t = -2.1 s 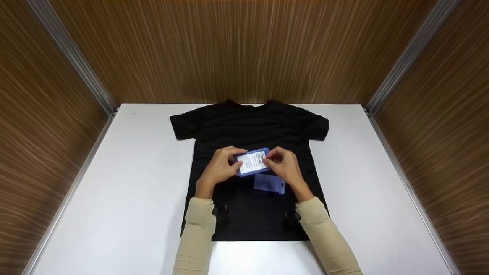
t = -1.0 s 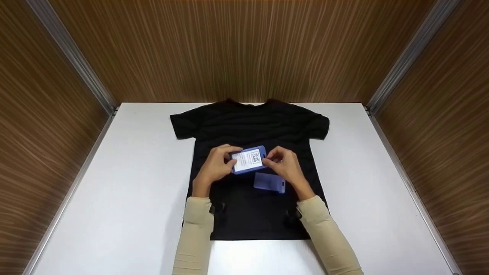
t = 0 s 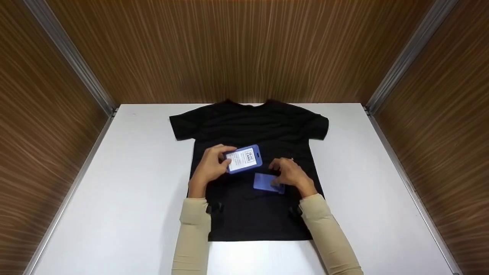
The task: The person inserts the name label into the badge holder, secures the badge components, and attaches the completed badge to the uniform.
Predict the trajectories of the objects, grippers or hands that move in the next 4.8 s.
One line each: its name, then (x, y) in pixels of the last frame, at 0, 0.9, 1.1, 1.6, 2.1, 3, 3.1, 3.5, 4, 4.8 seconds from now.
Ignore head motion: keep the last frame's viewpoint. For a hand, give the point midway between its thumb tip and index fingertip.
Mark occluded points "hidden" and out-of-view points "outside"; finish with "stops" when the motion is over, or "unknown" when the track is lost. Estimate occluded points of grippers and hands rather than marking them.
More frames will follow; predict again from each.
blue badge cover plate: (269, 183) (269, 183) (269, 184) (269, 185) (269, 184) (271, 174) (271, 173) (272, 169) (275, 162) (280, 156)
right hand: (276, 175) (277, 178) (277, 179) (277, 180) (278, 178) (280, 169) (279, 167) (280, 162) (284, 155) (291, 147)

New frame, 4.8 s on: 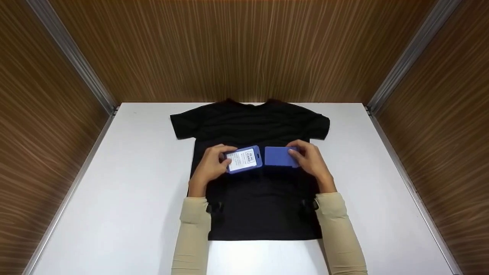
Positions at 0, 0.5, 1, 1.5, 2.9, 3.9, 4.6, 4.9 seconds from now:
blue badge cover plate: (281, 157) (280, 157) (277, 159) (277, 159) (277, 159) (274, 160) (272, 162) (270, 163)
right hand: (292, 147) (291, 147) (288, 149) (287, 149) (288, 149) (284, 151) (281, 152) (279, 153)

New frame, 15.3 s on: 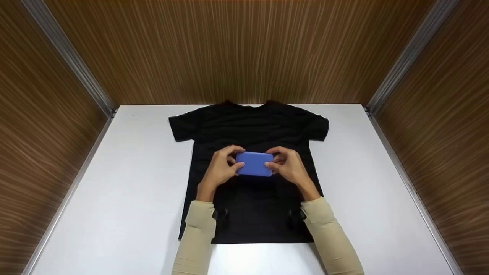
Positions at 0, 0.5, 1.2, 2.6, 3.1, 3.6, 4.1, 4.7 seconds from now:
metal badge clip with clear strap: hidden hidden (280, 164) (280, 161) (275, 160) (269, 162) (266, 164) (263, 163)
left hand: (249, 156) (257, 164) (253, 164) stops
right hand: (269, 157) (267, 156) (281, 150) (288, 161) (281, 159) (276, 160) (272, 161) (269, 160)

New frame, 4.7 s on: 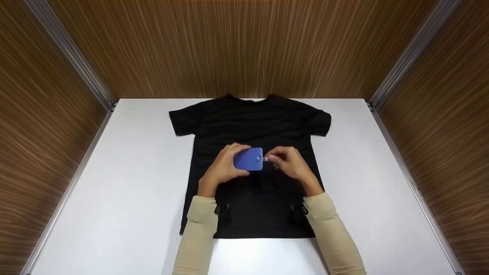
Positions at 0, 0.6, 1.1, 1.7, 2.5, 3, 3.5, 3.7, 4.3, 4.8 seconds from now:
blue badge holder frame: (248, 159) (248, 159) (261, 167) (256, 168) (254, 173) stops
blue badge cover plate: (248, 159) (248, 159) (261, 167) (256, 168) (254, 173) stops
left hand: (254, 158) (256, 159) (257, 160) (258, 153) (261, 163) stops

